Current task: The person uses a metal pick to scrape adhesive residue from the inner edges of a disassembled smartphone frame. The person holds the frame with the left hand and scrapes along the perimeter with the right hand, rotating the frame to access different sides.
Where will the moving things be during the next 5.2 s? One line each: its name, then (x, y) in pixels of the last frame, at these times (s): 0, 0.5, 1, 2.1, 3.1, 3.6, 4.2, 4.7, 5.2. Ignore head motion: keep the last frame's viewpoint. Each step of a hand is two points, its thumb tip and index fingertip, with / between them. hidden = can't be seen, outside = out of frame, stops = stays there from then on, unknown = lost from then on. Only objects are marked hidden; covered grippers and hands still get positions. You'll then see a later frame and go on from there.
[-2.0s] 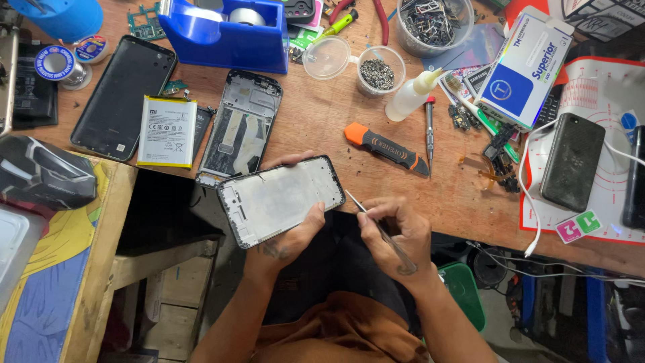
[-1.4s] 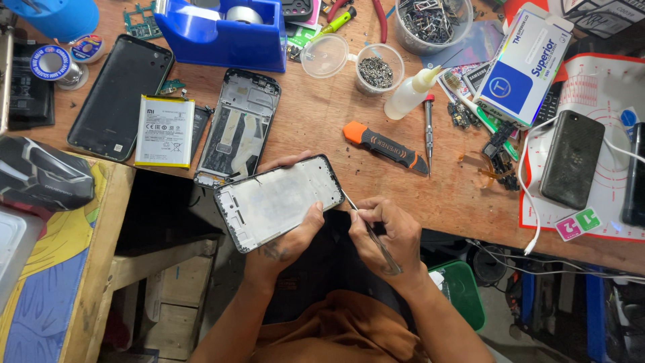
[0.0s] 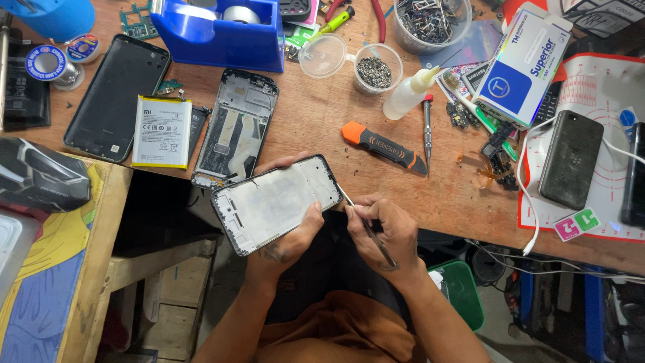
silver phone frame with black rim: (276, 204) (276, 203) (277, 206) (296, 231) (272, 221) (278, 209) stops
thin metal pick: (367, 227) (363, 221) (376, 207) (375, 213) (394, 221) (376, 218) (372, 221) (361, 223) (363, 212)
left hand: (315, 207)/(291, 160) (315, 206)/(291, 160) (313, 211)/(291, 161) (336, 229)/(307, 178) (314, 219)/(281, 171) (314, 212)/(293, 169) stops
right hand: (347, 208)/(362, 214) (344, 206)/(358, 209) (353, 190)/(354, 180) (353, 189)/(358, 188) (377, 188)/(369, 206) (354, 203)/(362, 201) (349, 201)/(361, 207) (342, 203)/(357, 209) (343, 195)/(351, 197)

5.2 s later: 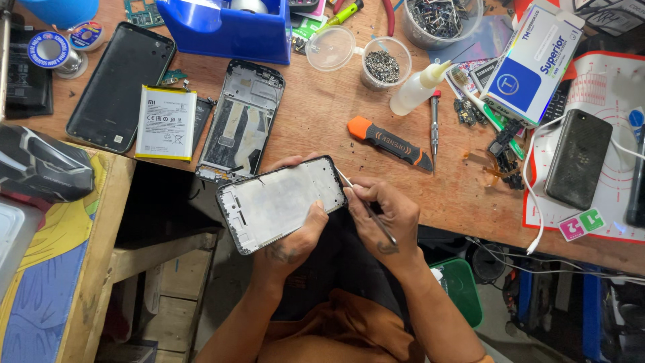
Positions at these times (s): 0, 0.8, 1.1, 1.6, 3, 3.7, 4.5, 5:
thin metal pick: (368, 208) (369, 210) (367, 206) (367, 199) (368, 208) (366, 193) (398, 188) (382, 197)
left hand: (318, 205)/(300, 161) (318, 205)/(300, 161) (319, 204)/(302, 160) (318, 203)/(297, 159) (318, 204)/(298, 160) (315, 204)/(311, 165) (309, 206)/(300, 163) (313, 226)/(307, 173)
right hand: (348, 191)/(356, 192) (350, 190)/(358, 197) (348, 187)/(356, 192) (349, 187)/(353, 185) (347, 185)/(357, 191) (344, 182)/(349, 182) (380, 175)/(387, 175) (350, 189)/(356, 176)

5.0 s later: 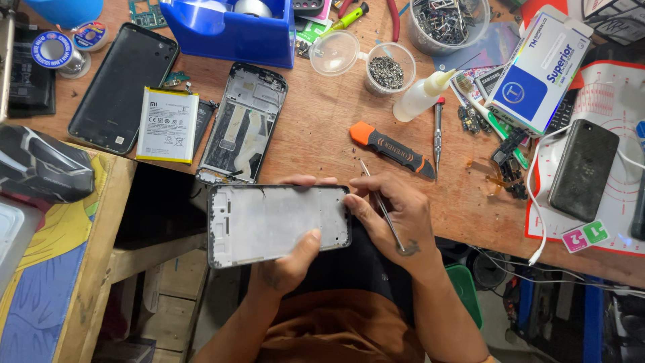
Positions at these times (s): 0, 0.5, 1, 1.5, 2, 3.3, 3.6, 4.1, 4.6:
silver phone frame with black rim: (280, 224) (282, 219) (301, 179) (301, 175) (288, 170) (291, 176) (294, 170) stops
thin metal pick: (383, 207) (378, 228) (365, 230) (369, 230) (382, 230) (399, 229) (389, 208) (389, 205) (396, 232)
left hand: (314, 235)/(309, 183) (323, 228)/(317, 180) (329, 203)/(338, 177) (330, 199)/(340, 171) (310, 183)/(327, 164) (316, 197)/(332, 174) (317, 188)/(333, 171) stops
right hand: (351, 198)/(357, 186) (353, 203)/(361, 203) (344, 210)/(352, 208) (353, 210)/(358, 206) (372, 206)/(375, 214) (404, 217)/(386, 209) (380, 212)/(376, 187) (383, 211)/(384, 188) (402, 217)/(385, 205)

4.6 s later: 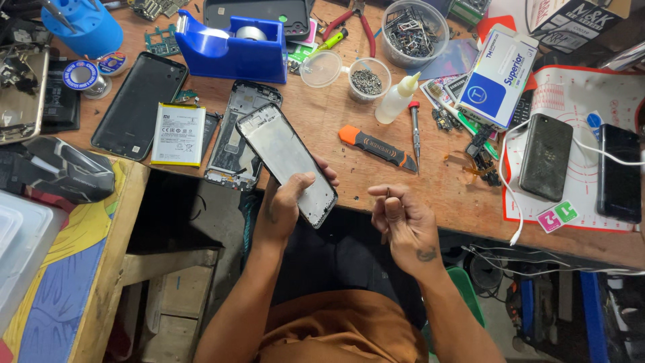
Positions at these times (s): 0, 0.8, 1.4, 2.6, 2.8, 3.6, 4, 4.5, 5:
silver phone frame with black rim: (288, 164) (284, 164) (294, 169) (299, 148) (299, 148) (293, 154) (294, 155) (293, 146) (295, 140)
thin metal pick: (386, 218) hidden hidden (395, 191) (389, 205) (378, 206) (375, 207) (369, 206) (367, 205)
left hand: (307, 176)/(323, 166) (304, 174)/(319, 162) (310, 184)/(323, 156) (319, 160)/(298, 141) (319, 162)/(301, 146) (316, 168)/(293, 152) (318, 168)/(300, 151) (313, 159)/(298, 165) (313, 151)/(306, 156)
right hand: (390, 202)/(374, 194) (338, 216)/(336, 210) (338, 250)/(325, 245) (380, 194)/(380, 177) (372, 190)/(386, 197) (361, 187)/(377, 200) (359, 186)/(372, 199) (354, 188)/(364, 195) (351, 186)/(360, 194)

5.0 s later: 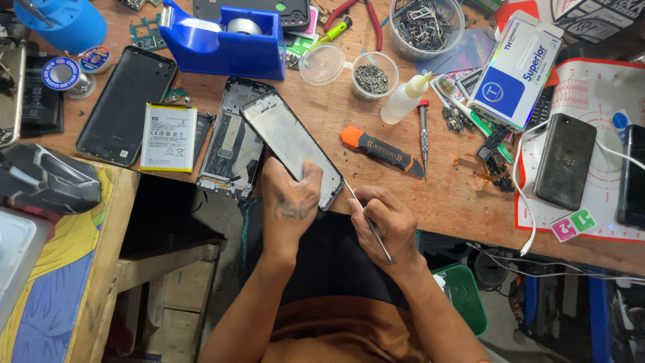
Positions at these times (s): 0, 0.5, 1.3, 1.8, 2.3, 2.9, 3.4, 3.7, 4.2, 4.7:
silver phone frame with black rim: (292, 150) (304, 140) (305, 138) (298, 141) (294, 145) (299, 150) (304, 152) (299, 151) stops
thin metal pick: (368, 221) (368, 225) (366, 222) (375, 223) (412, 186) (372, 179) (345, 201) (352, 202) (370, 188) (384, 190)
left hand: (311, 163)/(304, 167) (321, 162)/(305, 145) (321, 173)/(303, 154) (318, 176)/(297, 152) (318, 187)/(295, 163) (326, 200)/(299, 171) (332, 197)/(304, 164) (325, 192)/(300, 166) (324, 188)/(299, 166) (320, 186)/(301, 170)
right hand: (352, 201)/(361, 210) (355, 203)/(369, 219) (351, 203)/(366, 222) (358, 207)/(371, 222) (388, 192)/(387, 178) (351, 194)/(348, 197) (343, 193)/(357, 197) (339, 191)/(356, 193) (355, 185)/(362, 191) (365, 184)/(368, 192)

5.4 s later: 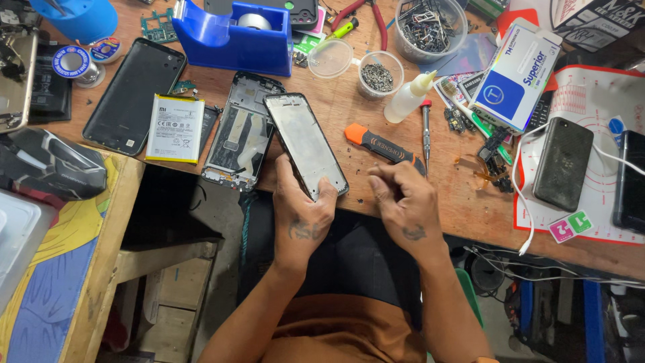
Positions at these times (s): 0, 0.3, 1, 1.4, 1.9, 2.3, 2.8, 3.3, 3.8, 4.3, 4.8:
thin metal pick: (387, 179) (357, 178) (347, 181) (359, 178) (425, 184) (387, 221) (380, 226) (367, 216) (374, 228) (363, 202) (374, 228)
left hand: (324, 177)/(308, 160) (325, 179)/(311, 164) (330, 183)/(312, 164) (326, 182)/(310, 165) (322, 180)/(308, 159) (328, 178)/(308, 158) (328, 182)/(298, 142) (329, 184)/(284, 131) (326, 185)/(283, 136) (328, 184)/(291, 137) (325, 185)/(283, 136)
right hand: (374, 179)/(375, 174) (351, 181)/(350, 175) (348, 182)/(354, 179) (354, 185)/(360, 180) (421, 176)/(388, 168) (373, 208)/(371, 196) (365, 207)/(375, 212) (355, 200)/(367, 206) (361, 209)/(374, 219) (348, 184)/(359, 190) (360, 208)/(372, 217)

